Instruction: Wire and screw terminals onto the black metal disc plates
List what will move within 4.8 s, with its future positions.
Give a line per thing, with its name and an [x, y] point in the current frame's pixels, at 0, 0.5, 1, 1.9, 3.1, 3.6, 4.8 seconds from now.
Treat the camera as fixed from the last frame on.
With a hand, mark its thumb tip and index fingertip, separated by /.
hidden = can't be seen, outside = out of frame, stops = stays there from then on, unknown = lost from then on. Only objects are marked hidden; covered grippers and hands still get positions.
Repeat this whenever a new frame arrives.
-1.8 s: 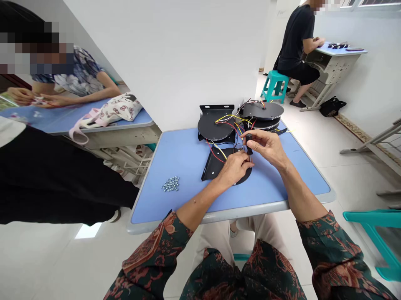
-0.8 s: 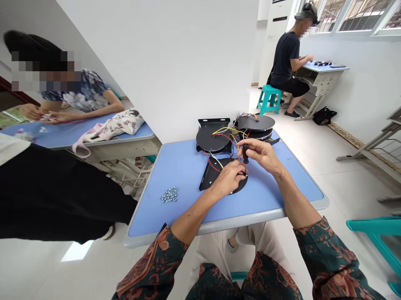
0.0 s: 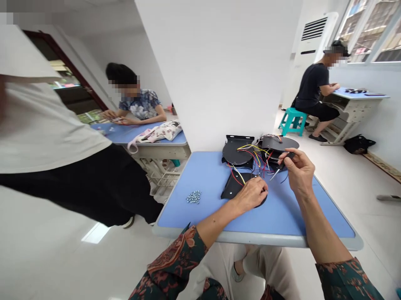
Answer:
black-handled screwdriver: [283, 163] [282, 163] [280, 165] [275, 170] [268, 180] stops
black metal disc plate with wires: [243, 187] [246, 190] [246, 190] [245, 199] stops
left hand: [267, 193]/[267, 193] [203, 187]/[206, 188] [187, 192]/[192, 191] [228, 180]/[236, 181] [257, 193]/[264, 194] [261, 197]/[266, 198] [267, 196]/[266, 200]
right hand: [284, 159]/[286, 151] [280, 160]/[282, 152] [277, 161]/[280, 154] [272, 167]/[270, 160] [263, 181]/[261, 176] [264, 181]/[262, 177] [269, 177]/[259, 175]

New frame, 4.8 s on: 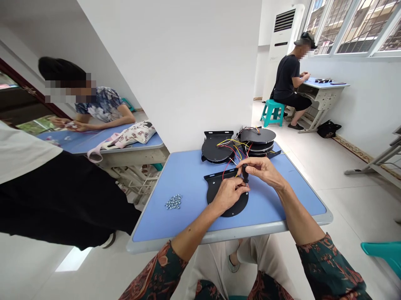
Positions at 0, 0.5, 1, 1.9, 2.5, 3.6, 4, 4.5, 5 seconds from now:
black-handled screwdriver: [245, 174] [246, 174] [247, 174] [247, 173] [247, 173] [247, 172] [246, 173] [247, 172] [251, 166]
right hand: [245, 170]/[237, 169] [248, 171]/[238, 169] [247, 171]/[240, 170] [245, 172]/[240, 168] [247, 169]/[240, 166] [242, 172]/[238, 165] [240, 172]/[239, 165] [242, 170]/[239, 165] [252, 160]/[248, 155]

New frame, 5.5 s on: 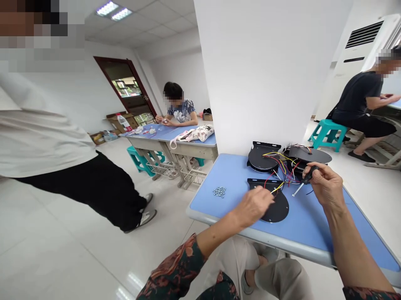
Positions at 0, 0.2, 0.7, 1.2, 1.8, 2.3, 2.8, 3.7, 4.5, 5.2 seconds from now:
black-handled screwdriver: [307, 178] [304, 179] [301, 181] [305, 180] [296, 177] [294, 180] [293, 181] [293, 181] [292, 179] [289, 177]
left hand: [273, 202]/[270, 201] [226, 186]/[226, 189] [220, 189]/[221, 191] [277, 197]/[273, 185] [300, 237]/[297, 211] [297, 227]/[297, 212] [297, 224]/[297, 211] [283, 193]/[286, 200] [284, 190]/[288, 195] [286, 192]/[284, 194]
right hand: [313, 171]/[310, 165] [308, 172]/[304, 166] [305, 173]/[301, 167] [310, 172]/[306, 167] [297, 171]/[297, 168] [293, 174]/[292, 170] [292, 175]/[291, 172] [292, 175]/[288, 172] [291, 175]/[286, 172] [288, 174]/[283, 167]

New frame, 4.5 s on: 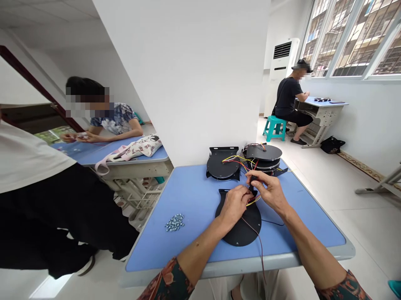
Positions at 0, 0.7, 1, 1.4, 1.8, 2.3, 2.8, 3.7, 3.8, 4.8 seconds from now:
right hand: [251, 180]/[246, 177] [248, 179]/[242, 173] [245, 181]/[242, 174] [247, 180]/[241, 176] [249, 179]/[243, 174] [247, 180]/[241, 175] [248, 178]/[243, 172] [247, 180]/[243, 172] [248, 181]/[243, 172] [248, 179]/[244, 169]

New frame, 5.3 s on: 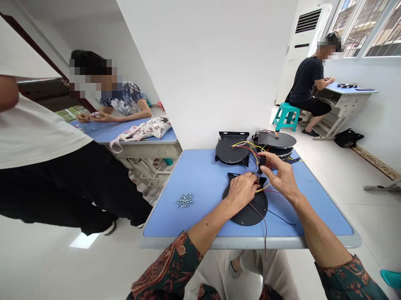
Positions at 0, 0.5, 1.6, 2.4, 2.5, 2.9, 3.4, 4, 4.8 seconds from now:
black-handled screwdriver: [261, 165] [263, 167] [268, 164] [269, 163] [266, 165] [261, 168] stops
black metal disc plate with wires: [246, 200] [245, 199] [246, 199] [246, 199] [250, 201] [255, 205] stops
left hand: [258, 185]/[257, 185] [260, 186]/[257, 184] [183, 192]/[186, 194] [232, 180]/[233, 170] [238, 180]/[241, 169] [243, 176]/[249, 171] [244, 181]/[253, 180] [251, 180]/[254, 185] [252, 181]/[254, 184]
right hand: [260, 166]/[257, 155] [259, 165]/[258, 155] [267, 162]/[268, 152] [270, 160]/[271, 152] [267, 163]/[268, 154] [259, 166]/[259, 159] [257, 168]/[256, 160] [257, 167]/[254, 162] [254, 165]/[252, 163]

